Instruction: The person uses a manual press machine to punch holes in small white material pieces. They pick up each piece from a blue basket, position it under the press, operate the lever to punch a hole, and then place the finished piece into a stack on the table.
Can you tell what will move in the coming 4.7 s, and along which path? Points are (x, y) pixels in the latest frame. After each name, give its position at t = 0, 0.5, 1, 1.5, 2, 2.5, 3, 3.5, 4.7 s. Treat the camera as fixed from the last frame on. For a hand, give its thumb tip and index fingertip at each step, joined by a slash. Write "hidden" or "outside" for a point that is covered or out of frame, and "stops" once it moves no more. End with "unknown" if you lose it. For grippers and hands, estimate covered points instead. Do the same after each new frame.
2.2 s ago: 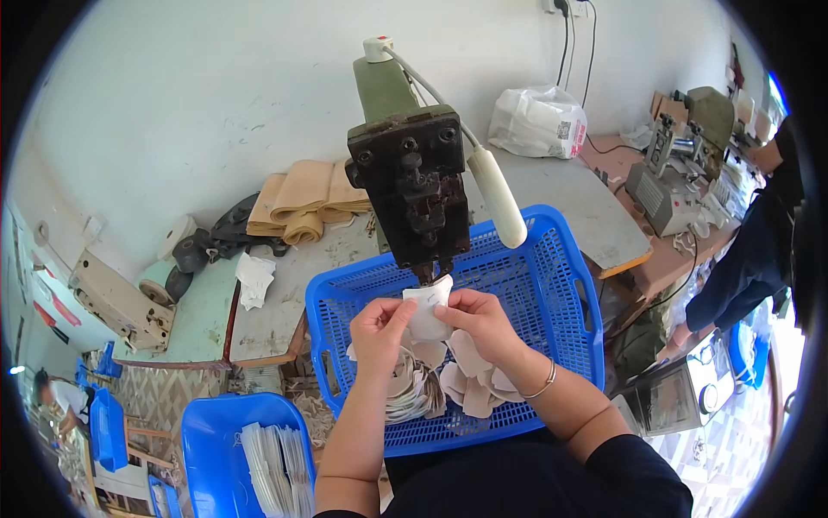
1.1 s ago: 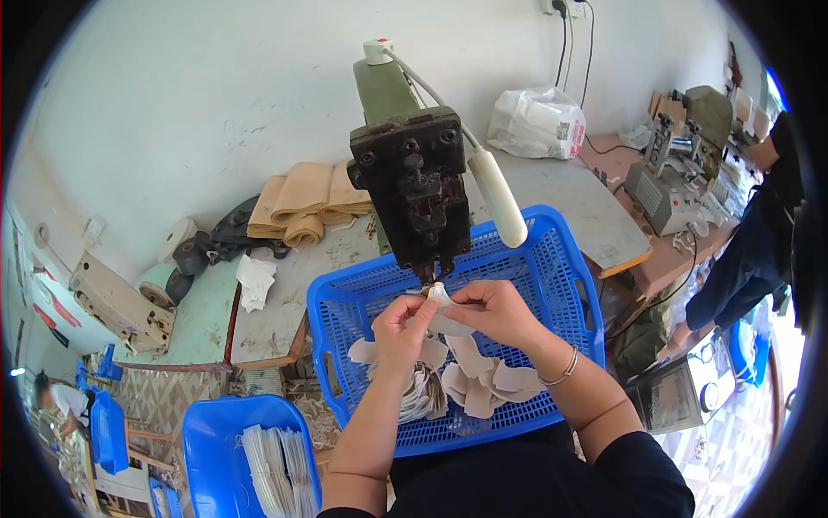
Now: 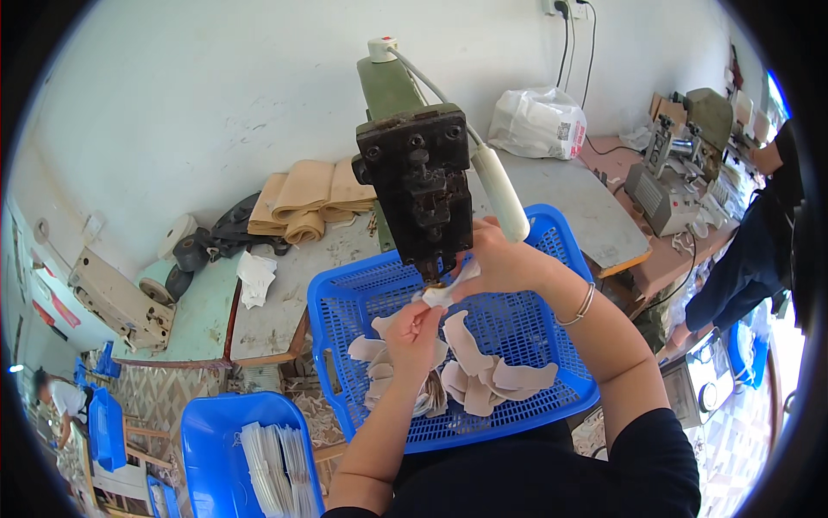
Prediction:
white curved material piece: (448, 289) (450, 314) (425, 295) (427, 301) (445, 304) (458, 293) (449, 298) (416, 317) (256, 273)
left hand: (438, 310)/(438, 303) (443, 327)/(435, 317) (426, 304)/(415, 293) (428, 305)/(414, 300) (437, 307)/(431, 306) (447, 304)/(445, 307) (433, 306)/(434, 309) (399, 325)/(403, 322) (269, 282)/(268, 273)
right hand: (464, 296)/(458, 266) (457, 330)/(453, 303) (441, 301)/(443, 302) (441, 299)/(444, 302) (451, 309)/(448, 306) (469, 283)/(467, 284) (454, 287)/(456, 287) (426, 315)/(436, 312) (290, 268)/(287, 268)

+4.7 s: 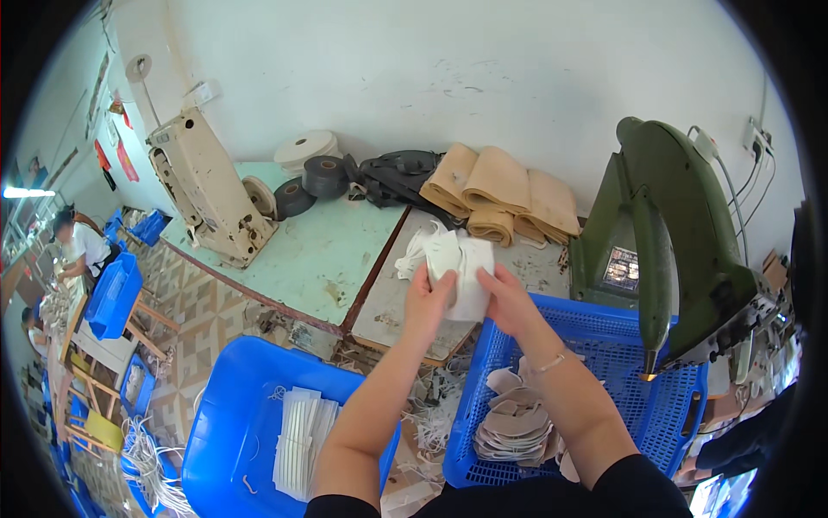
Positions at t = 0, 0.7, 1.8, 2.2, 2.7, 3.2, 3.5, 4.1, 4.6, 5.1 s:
white curved material piece: (442, 255) (479, 248) (463, 245) (435, 242) (422, 251) hidden hidden hidden hidden hidden
stack of white material pieces: (414, 254) (414, 254) (414, 254) (414, 254) (414, 254) (427, 249) (462, 252) (465, 269) (420, 280) (437, 274)
small bundle of white material pieces: (472, 278) (519, 278) (500, 297) (510, 278) (496, 279) (489, 270) (479, 274) (481, 279) hidden hidden
left hand: (451, 272)/(446, 258) (476, 275)/(474, 268) (469, 267)/(462, 246) (441, 258)/(431, 243) (481, 299)/(486, 282) (420, 235)/(400, 230) (456, 268)/(444, 241) (448, 287)/(447, 271) (444, 287)/(405, 252) (455, 303)/(447, 251)
right hand: (484, 270)/(472, 265) (539, 260)/(519, 255) (527, 271)/(504, 259) (532, 251)/(516, 248) (510, 245)/(492, 255) (499, 232)/(486, 238) (490, 242)/(477, 239) (486, 249)/(478, 238) (457, 271)/(467, 258) (481, 325)/(483, 302)

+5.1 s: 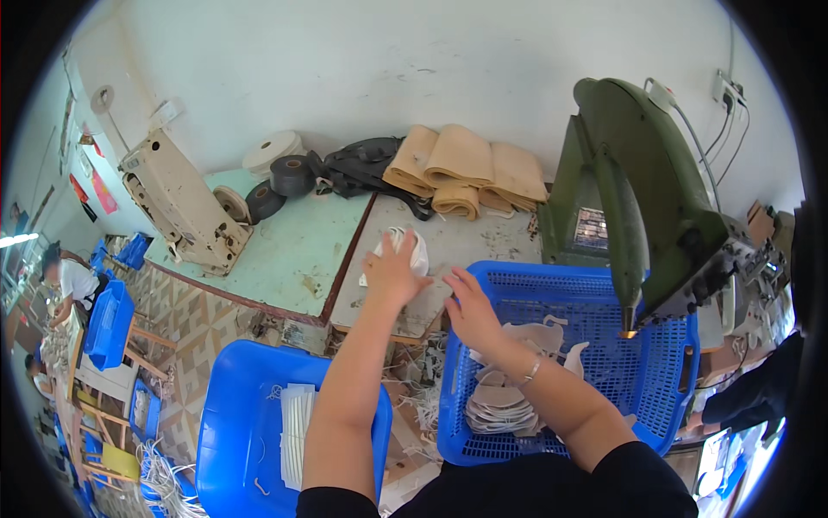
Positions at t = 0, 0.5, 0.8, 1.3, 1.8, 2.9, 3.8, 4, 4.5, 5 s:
stack of white material pieces: (401, 256) (430, 270) stops
white curved material piece: hidden (598, 417) (575, 413) (603, 394) (590, 374) (609, 343) (576, 366) (574, 384) (575, 387) (595, 362)
left hand: (424, 283)/(409, 233) (510, 360)/(504, 331) (538, 365)/(540, 345) (517, 322)/(512, 286) (569, 389)/(569, 367) (601, 335)/(591, 340) (557, 341)/(556, 345) (552, 350)/(559, 348) (559, 356)/(565, 356) (582, 356)/(583, 351)
right hand: (450, 300)/(449, 278) (599, 402)/(605, 390) (580, 429)/(586, 409) (614, 405)/(609, 390) (614, 371)/(604, 359) (623, 344)/(612, 343) (606, 353)/(588, 358) (609, 363)/(591, 365) (601, 365)/(587, 364) (612, 359)/(604, 353)

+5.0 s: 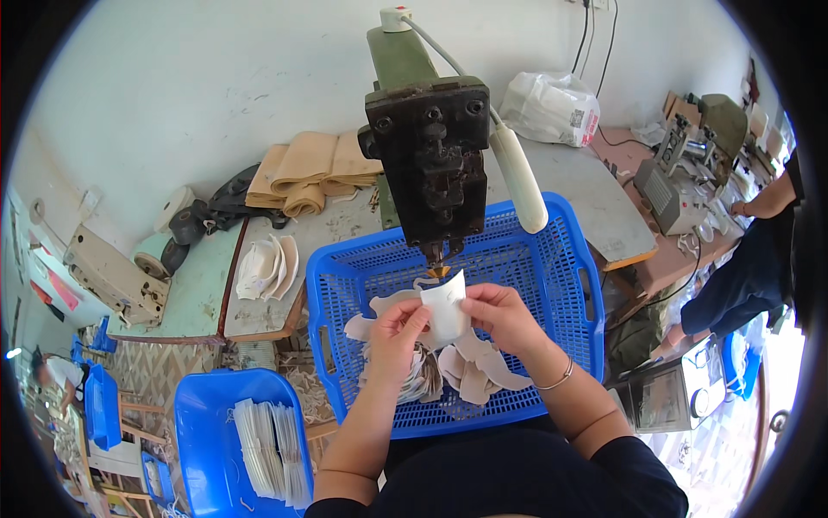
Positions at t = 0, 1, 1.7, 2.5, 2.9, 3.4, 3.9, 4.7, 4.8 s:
white curved material piece: (445, 311) (439, 297) (453, 298) (450, 280) (457, 271) (451, 287) (458, 297) (443, 290) (432, 287)
left hand: (422, 308)/(427, 302) (423, 293)/(423, 294) (433, 303)/(439, 304) (432, 291)/(432, 288) (445, 285)/(441, 285) (433, 305)/(428, 307) (432, 347)/(435, 346) (436, 299)/(426, 286) (430, 293)/(417, 281)
right hand: (465, 304)/(456, 300) (453, 299)/(446, 290) (462, 292)/(460, 286) (465, 284)/(464, 275) (468, 273)/(471, 258) (462, 291)/(463, 267) (472, 335)/(468, 332) (448, 297)/(439, 291) (447, 292)/(437, 290)

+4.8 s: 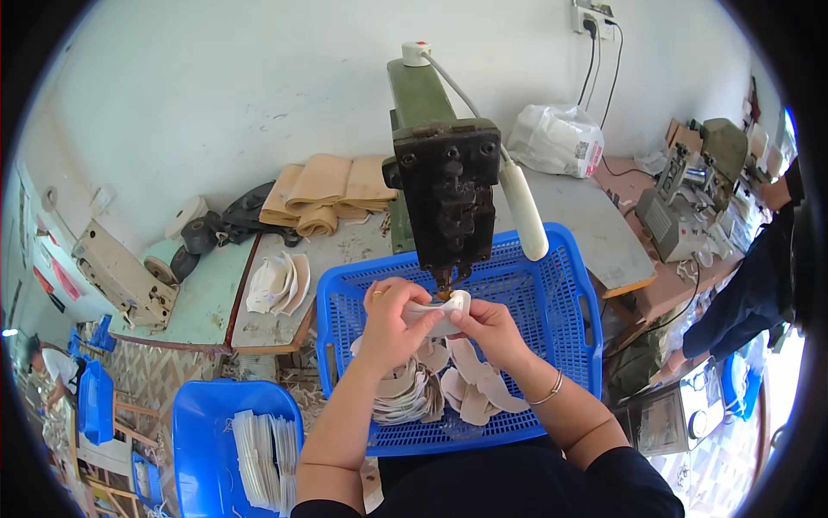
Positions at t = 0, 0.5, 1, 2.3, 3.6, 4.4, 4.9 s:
white curved material piece: (440, 310) (435, 303) (436, 311) (466, 306) (362, 265) (360, 276) (373, 285)
white curved material piece: (480, 376) (480, 376) (480, 376) (480, 376) (467, 359) (464, 355) (463, 350)
left hand: (438, 315)/(425, 303) (430, 302)/(419, 291) (432, 310)/(420, 303) (445, 305)/(445, 309) (344, 267)/(352, 254) (359, 276)/(357, 262) (358, 290)/(359, 271)
right hand: (454, 315)/(444, 312) (449, 309)/(434, 311) (451, 310)/(441, 313) (474, 292)/(476, 289) (485, 393)/(489, 365) (484, 385)/(483, 365) (483, 369)/(482, 362)

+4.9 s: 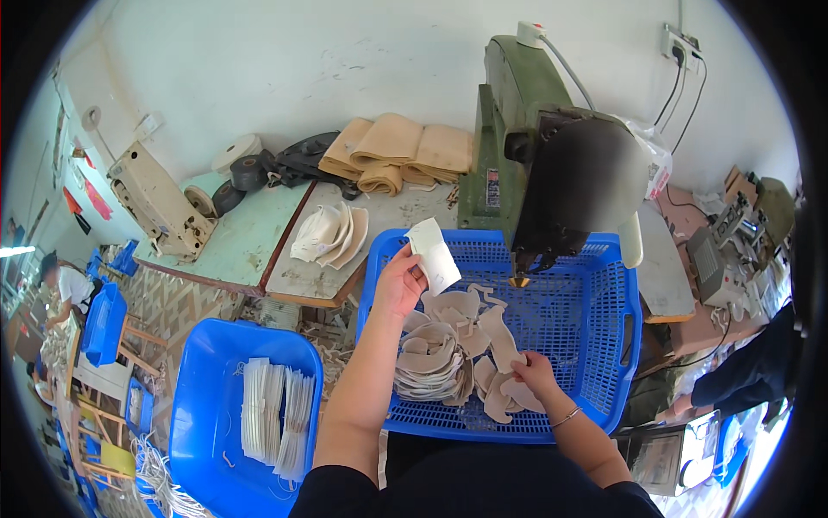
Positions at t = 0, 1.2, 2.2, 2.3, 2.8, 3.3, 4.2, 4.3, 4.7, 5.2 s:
white curved material piece: (433, 255) (451, 213) stops
white curved material piece: (502, 341) (507, 342) (502, 340) (507, 338) (528, 301) (524, 298) (516, 309) (519, 308) stops
left hand: (415, 257)/(418, 238) (498, 330)/(505, 324) (489, 357)/(498, 343) (491, 350)/(502, 337) (510, 301)/(509, 304) (501, 295)/(501, 297) (495, 292)/(495, 289) (500, 293)/(499, 290) stops
right hand: (514, 364)/(514, 357) (530, 331)/(528, 319) (515, 344)/(509, 339) (518, 340)/(515, 340) (541, 304)/(534, 302) (536, 295)/(529, 295) (517, 302)/(513, 302) (519, 301)/(515, 303) (522, 301)/(521, 300) (522, 300)/(526, 295)

